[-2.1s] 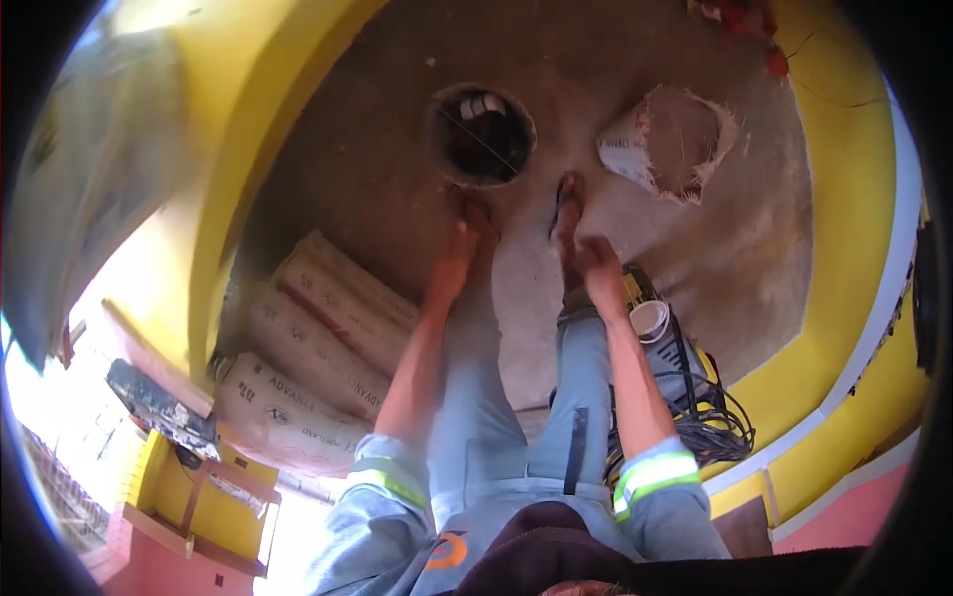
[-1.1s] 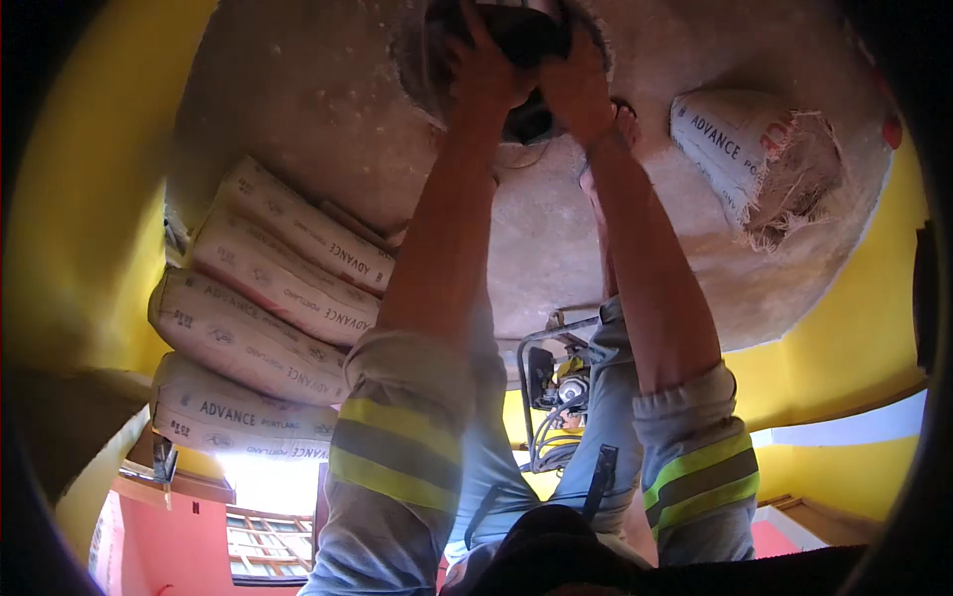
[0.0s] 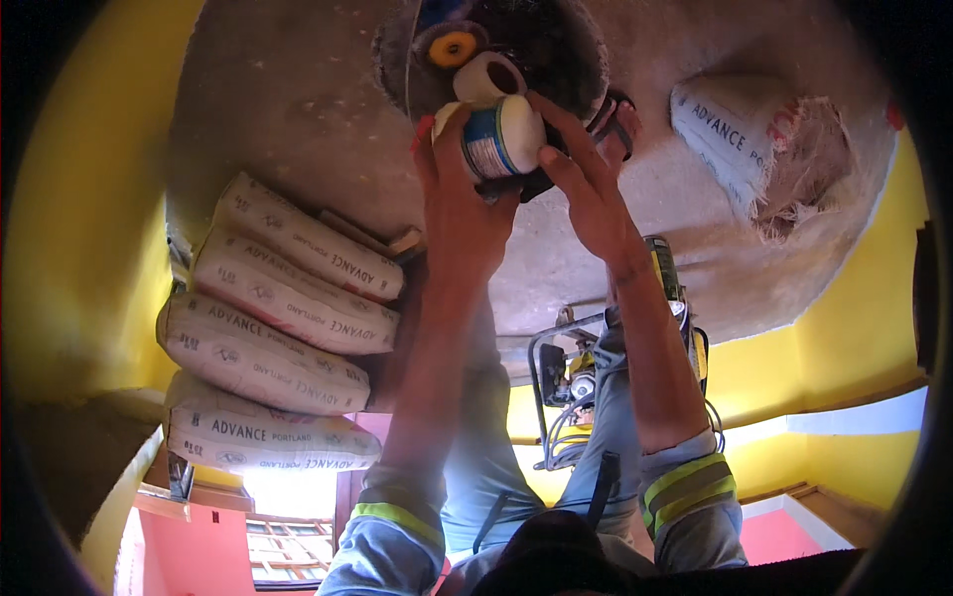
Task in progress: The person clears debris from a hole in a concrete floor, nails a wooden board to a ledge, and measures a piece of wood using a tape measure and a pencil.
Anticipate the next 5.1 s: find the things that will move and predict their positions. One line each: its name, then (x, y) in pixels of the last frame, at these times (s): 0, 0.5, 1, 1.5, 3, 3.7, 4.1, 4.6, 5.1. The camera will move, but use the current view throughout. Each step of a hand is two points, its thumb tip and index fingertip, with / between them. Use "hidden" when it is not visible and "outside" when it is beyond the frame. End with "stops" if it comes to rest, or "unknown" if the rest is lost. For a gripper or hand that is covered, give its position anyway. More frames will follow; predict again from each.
white jar with blue label: (502, 137) (519, 159) (518, 170) (507, 145) hidden hidden (620, 75) (649, 81) (649, 81)
translucent plastic bag: hidden hidden hidden (521, 110) (592, 165) (609, 155) stops
black work gloves: (521, 185) (544, 196) (526, 198) (421, 148) (463, 130) stops
red plastic box: (423, 134) (444, 135) (452, 141) (439, 116) (508, 78) (492, 95) (483, 105) (473, 117) (474, 128)
left hand: (515, 183)/(463, 107) (518, 208)/(494, 136) (521, 214)/(511, 150) (505, 188)/(497, 125) (551, 126)/(535, 95) (520, 48)/(516, 14) (563, 127)/(564, 86) (557, 120)/(550, 72) (562, 125)/(557, 82)
right hand: (545, 153)/(538, 103) (540, 91)/(529, 65) (448, 37)/outside (543, 86)/(540, 87) (631, 227)/(627, 217) (573, 94)/(565, 66) (595, 116)/(589, 87) (596, 126)/(591, 98) (507, 47)/(508, 43)

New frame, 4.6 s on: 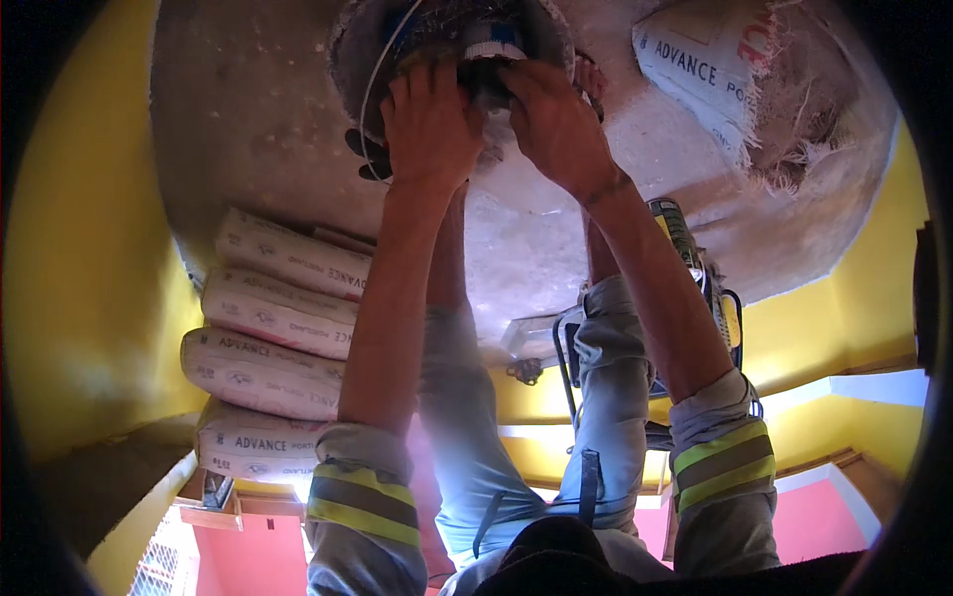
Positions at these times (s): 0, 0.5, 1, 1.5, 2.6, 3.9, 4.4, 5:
dark cement-crusted bucket: (451, 52) (451, 52) (478, 43) (319, 42) (311, 66) stops
red plastic box: (390, 127) (397, 137) (436, 79) (436, 79) hidden hidden hidden hidden
left hand: (478, 104)/(454, 57) (484, 108)/(461, 66) (369, 42)/(335, 13) (199, 118)/(208, 92) (501, 594)/(505, 490) (417, 526)/(446, 495) unknown
right hand: (519, 100)/(503, 71) (420, 41)/(425, 36) (602, 76)/(620, 59) (384, 86)/(419, 40) (794, 290)/(787, 246) (813, 371)/(808, 369) (735, 508)/(734, 486) unknown

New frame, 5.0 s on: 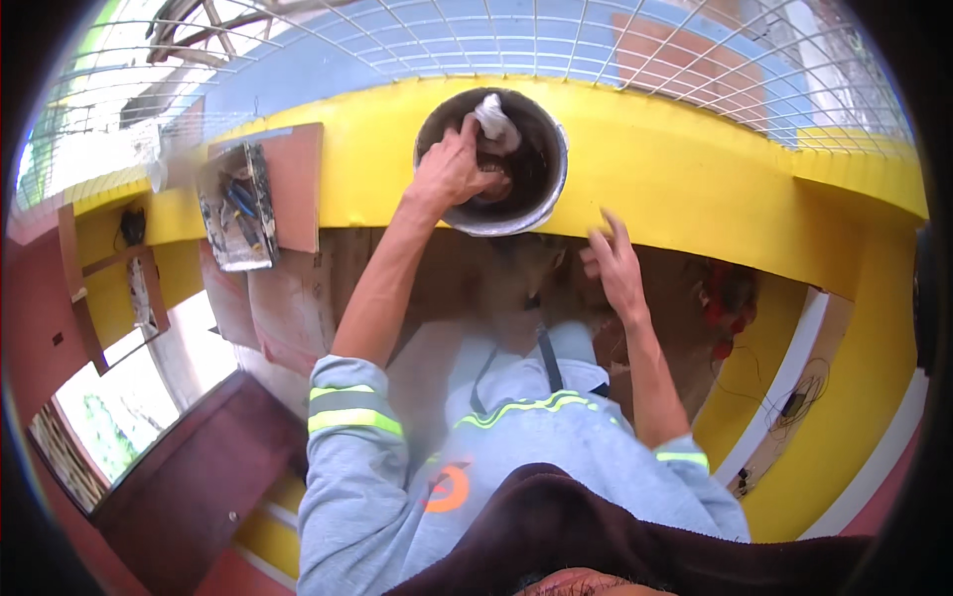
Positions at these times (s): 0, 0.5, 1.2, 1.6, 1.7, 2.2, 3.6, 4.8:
white plastic pail: (491, 161) (499, 171) (496, 166) (470, 294) (426, 372) (355, 498) (212, 438) (139, 364)
small can with yellow label: (488, 183) (483, 160) (488, 240) (490, 289) (490, 289) (490, 289) (277, 414) hidden
crumpled whitish wrapper: (496, 125) (471, 95) (538, 162) (520, 207) stops
left hand: (503, 176)/(477, 120) (501, 162)/(468, 115) (531, 202)/(537, 164) (429, 373)/(402, 341) (428, 404)/(401, 377) (393, 501)/(371, 492) (226, 455)/(225, 446) (144, 378)/(144, 372)
right hand: (592, 236)/(602, 214) (550, 197)/(558, 166) (549, 187)/(558, 154) (548, 306)/(546, 252) (499, 368)/(481, 320) (357, 487)/(334, 478) (213, 442)/(212, 439) (149, 360)/(147, 357)

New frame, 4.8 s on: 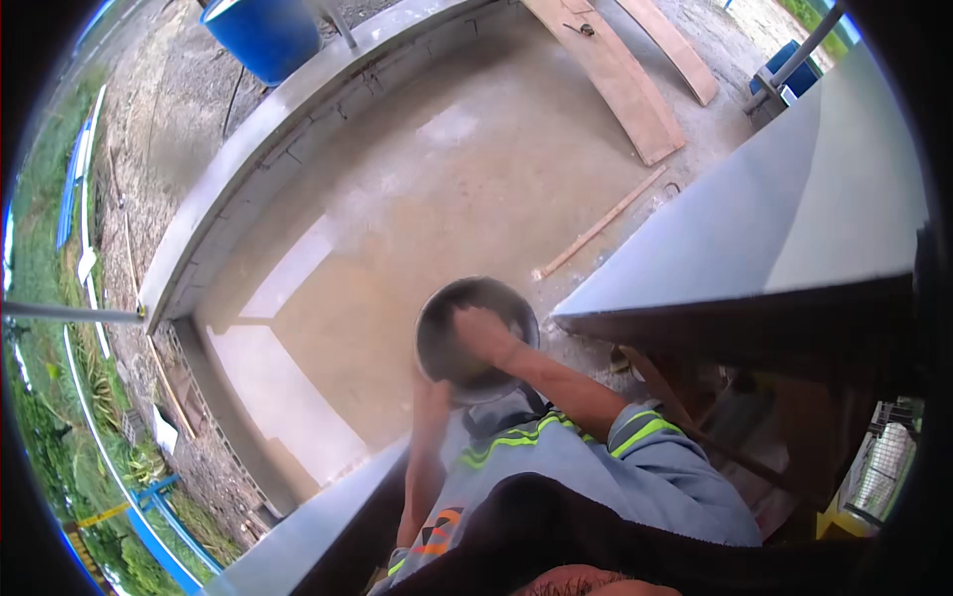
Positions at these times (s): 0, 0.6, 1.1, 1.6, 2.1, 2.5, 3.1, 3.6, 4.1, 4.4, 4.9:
white plastic pail: (476, 337) (478, 126) (496, 46) (583, 35) (650, 35) (678, 53) (689, 57) (667, 72) stops
small nail: hidden hidden hidden hidden hidden hidden hidden (673, 57) (657, 66) (651, 85) (650, 92)
left hand: (447, 385)/(429, 347) (442, 130)/(444, 122) (481, 52)/(480, 60) (572, 31)/(570, 37) (652, 42)/(647, 45) (680, 57)/(676, 63) (694, 63)/(686, 64) (670, 78)/(660, 82) (662, 67)/(656, 68) (656, 86)/(654, 85) (651, 92)/(648, 93)
right hand: (460, 331)/(456, 314) (589, 199)/(590, 202) (649, 182)/(649, 181) (690, 155)/(688, 155) (731, 167)/(730, 168) (789, 78)/(787, 77) (728, 31)/(726, 33) (674, 57)/(673, 57) (657, 62)/(657, 64) (620, 54)/(619, 49) (637, 47)/(634, 45)

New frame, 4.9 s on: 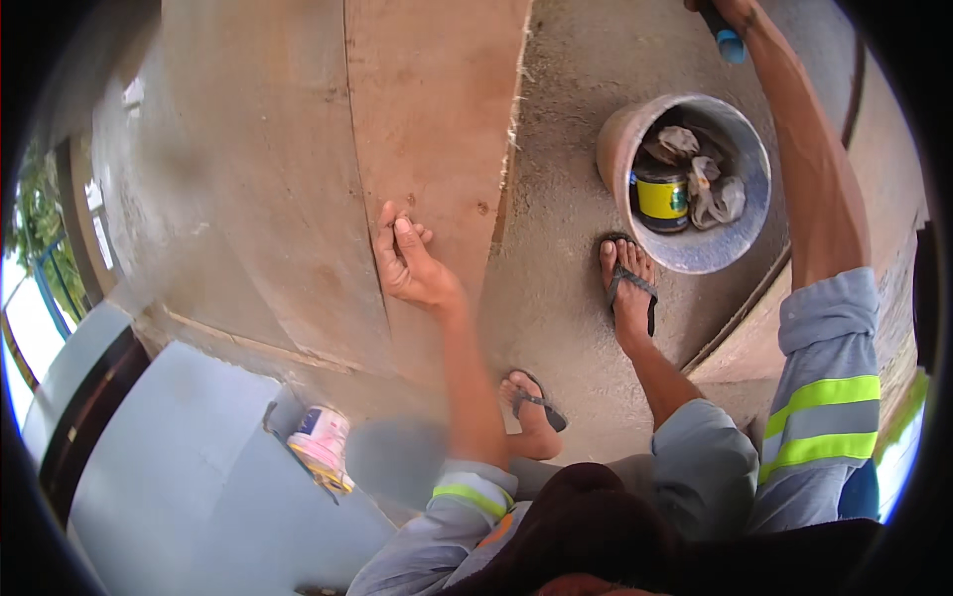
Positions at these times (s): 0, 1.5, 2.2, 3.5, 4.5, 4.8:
blue-handled claw hammer: (724, 33) (644, 372) (732, 408) (550, 288) (572, 337) (546, 330)
small nail: (404, 215) (477, 180) (458, 134) (492, 129) hidden hidden
left hand: (401, 222)/(398, 210) (479, 182)/(473, 172) (462, 139)/(457, 125) (499, 133)/(489, 124) (482, 157)/(487, 130) (485, 149)/(508, 123)
right hand: (713, 8)/(726, 2) (667, 355)/(671, 307) (732, 399)/(746, 351) (611, 270)/(581, 230) (650, 312)/(640, 264) (633, 307)/(615, 259)

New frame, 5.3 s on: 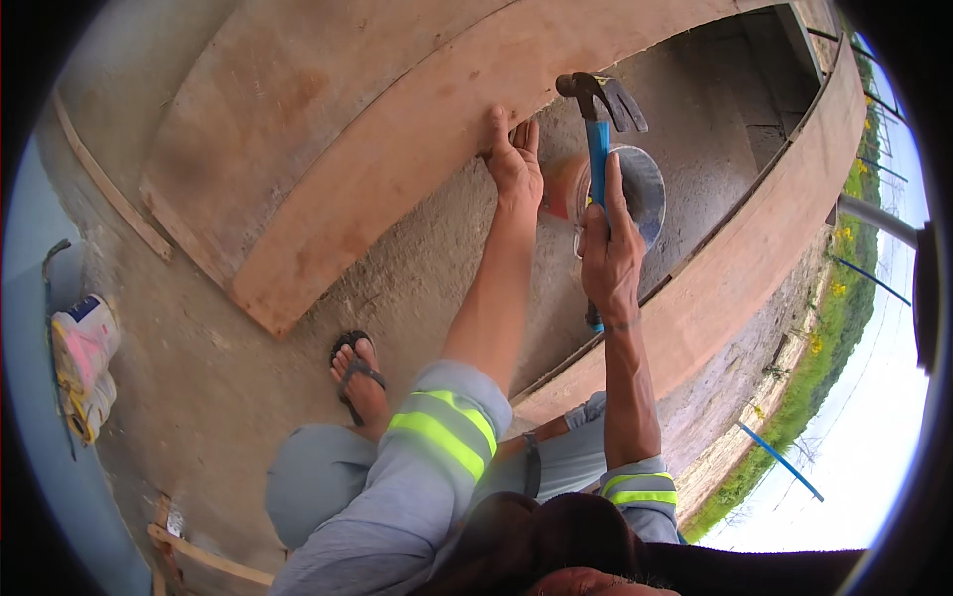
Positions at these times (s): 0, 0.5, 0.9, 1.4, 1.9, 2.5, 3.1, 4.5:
blue-handled claw hammer: (597, 149) (653, 180) (675, 187) (693, 216) (669, 206) (575, 146) (780, 339) (627, 320)
black and yellow tape measure: hidden hidden hidden hidden hidden outside (429, 26) (374, 154)
left hand: (494, 111)/(494, 106) (500, 109)/(501, 107) (500, 113)/(501, 110) (508, 113)/(507, 111) (502, 115)/(503, 119) (491, 113)/(498, 117) (420, 55)/(446, 6) (584, 181)/(575, 179)
right hand: (596, 215)/(612, 164) (615, 231)/(640, 188) (651, 238)/(691, 189) (637, 255)/(678, 213) (627, 241)/(686, 204) (577, 184)/(599, 136) (765, 364)/(761, 351) (614, 333)/(612, 325)

